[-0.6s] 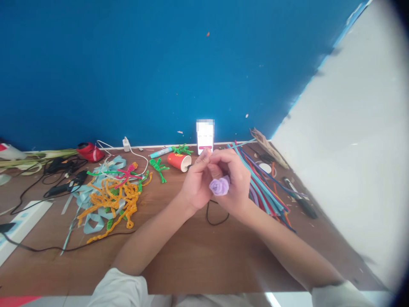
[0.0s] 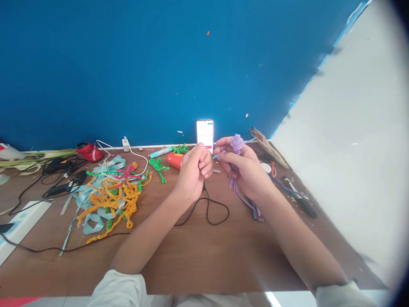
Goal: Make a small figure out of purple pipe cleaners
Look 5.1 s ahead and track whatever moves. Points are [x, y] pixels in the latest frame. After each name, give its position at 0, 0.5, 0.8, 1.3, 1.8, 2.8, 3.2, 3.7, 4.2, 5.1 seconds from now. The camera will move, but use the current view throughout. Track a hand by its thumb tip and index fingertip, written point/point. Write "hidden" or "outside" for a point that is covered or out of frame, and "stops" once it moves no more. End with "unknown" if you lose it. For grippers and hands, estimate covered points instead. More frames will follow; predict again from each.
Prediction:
purple pipe cleaner figure: [237, 146] [226, 145] [215, 152] [210, 153] [206, 149] [201, 140] [200, 143] [202, 147] [202, 143] [203, 155]
left hand: [209, 141]/[202, 162] [213, 142]/[210, 142] [220, 151]/[217, 147] [210, 153]/[214, 152] [199, 147]/[201, 149] [213, 152]/[213, 135] [211, 157]/[212, 137] [207, 163]/[216, 149] [215, 144]/[212, 149] [213, 160]/[211, 162]
right hand: [218, 155]/[219, 145] [221, 158]/[224, 136] [217, 160]/[213, 143] [217, 155]/[221, 165] [219, 153]/[223, 164] [215, 153]/[216, 164] [212, 154]/[213, 161] [216, 154]/[219, 159] [213, 155]/[214, 158] [212, 156]/[216, 171]

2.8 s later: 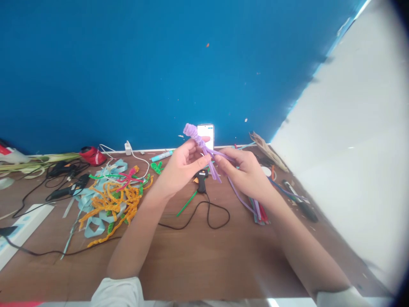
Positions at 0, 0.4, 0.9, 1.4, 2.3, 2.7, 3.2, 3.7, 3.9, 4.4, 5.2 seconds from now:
purple pipe cleaner figure: [201, 145] [201, 148] [202, 151] [202, 148] [204, 159] [202, 164] [198, 164] [206, 166] [208, 177] [212, 165] [215, 159]
left hand: [213, 156]/[212, 140] [211, 161]/[212, 142] [207, 166]/[216, 153] [215, 148]/[212, 154] [213, 164]/[211, 166] [207, 170]/[211, 164] [207, 166]/[203, 167] [205, 165]/[201, 173] [206, 176]/[198, 187] [214, 167]/[215, 163] [210, 165]/[220, 153]
right hand: [215, 157]/[216, 168] [212, 158]/[213, 164] [216, 158]/[219, 163] [213, 159]/[214, 162] [212, 160]/[216, 175] [208, 166]/[208, 176] [209, 163]/[213, 171] [210, 168]/[213, 175] [209, 178]/[213, 185] [213, 161]/[219, 171] [221, 156]/[219, 164]

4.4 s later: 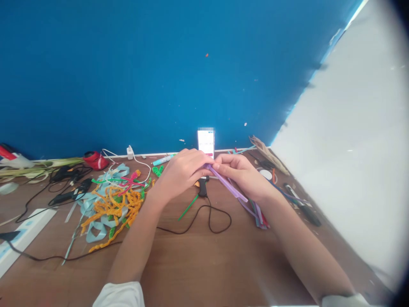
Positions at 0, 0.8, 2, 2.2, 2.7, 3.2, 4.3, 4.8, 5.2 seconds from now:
purple pipe cleaner figure: [212, 169] [214, 163] [214, 162] [214, 162] [212, 163] [212, 161] [215, 158] [212, 155] [211, 155]
left hand: [214, 171]/[215, 167] [210, 169]/[220, 157] [211, 162]/[220, 167] [212, 162]/[221, 164] [208, 163]/[214, 170] [207, 162]/[209, 171] [214, 162]/[216, 162] [214, 158]/[212, 171] [211, 155]/[210, 161]
right hand: [212, 165]/[218, 174] [220, 160]/[218, 167] [218, 166]/[211, 165] [219, 166]/[214, 167] [217, 166]/[213, 169] [216, 164]/[210, 167] [218, 160]/[219, 168] [218, 166]/[216, 172] [222, 153]/[217, 167]

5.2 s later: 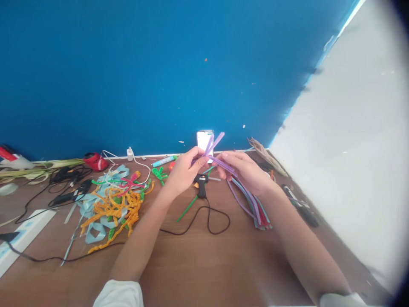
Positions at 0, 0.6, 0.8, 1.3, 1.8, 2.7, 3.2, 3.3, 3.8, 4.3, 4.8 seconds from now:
left hand: [210, 156]/[208, 162] [212, 161]/[211, 164] [213, 162]/[212, 165] [213, 162]/[214, 164] [212, 160]/[212, 169] [212, 163]/[213, 169] [212, 159]/[209, 172] [211, 159]/[208, 174] [208, 157]/[207, 168] [209, 161]/[211, 163] [210, 156]/[206, 167]
right hand: [220, 155]/[215, 168] [212, 171]/[215, 173] [212, 171]/[212, 175] [214, 167]/[215, 171] [216, 170]/[216, 171] [216, 161]/[215, 168] [212, 162]/[213, 167] [214, 163]/[211, 168] [211, 161]/[208, 162] [211, 164]/[212, 167] [212, 163]/[209, 167]

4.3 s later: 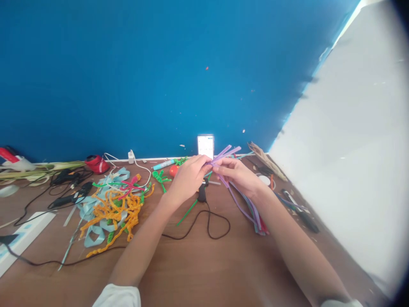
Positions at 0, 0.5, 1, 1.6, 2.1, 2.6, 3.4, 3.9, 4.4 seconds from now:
purple pipe cleaner figure: [214, 162] [209, 158] [216, 158] [220, 162] [220, 160] [223, 162] [220, 160] [218, 162] [216, 161]
left hand: [210, 165]/[212, 168] [211, 161]/[207, 172] [215, 159]/[214, 170] [222, 164]/[228, 164] [221, 162]/[220, 167] [222, 166]/[223, 168] [223, 162]/[222, 167] [218, 161]/[215, 172] [218, 160]/[215, 151]
right hand: [213, 169]/[213, 172] [213, 167]/[210, 172] [229, 153]/[220, 170] [221, 166]/[222, 169] [225, 165]/[221, 169] [222, 167]/[225, 171] [218, 166]/[219, 172] [217, 167]/[219, 176] [220, 162]/[221, 170]

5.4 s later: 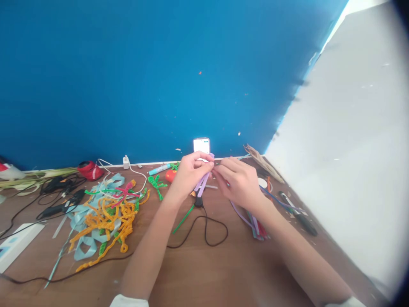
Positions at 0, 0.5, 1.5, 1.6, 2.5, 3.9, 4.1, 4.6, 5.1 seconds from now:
purple pipe cleaner figure: [208, 169] [218, 167] [220, 169] [219, 164] [222, 168] [216, 164] [217, 158] [213, 162] [222, 161]
left hand: [217, 163]/[214, 161] [220, 163]/[225, 160] [228, 176]/[230, 164] [224, 169]/[223, 168] [225, 170]/[228, 163] [221, 169]/[226, 163] [221, 163]/[220, 164] [217, 164]/[213, 162] [223, 165]/[225, 165]
right hand: [217, 172]/[215, 179] [223, 166]/[228, 176] [226, 163]/[231, 176] [223, 166]/[228, 177] [226, 164]/[231, 178] [224, 166]/[227, 175] [221, 167]/[227, 178] [217, 173]/[216, 179] [227, 161]/[229, 171]

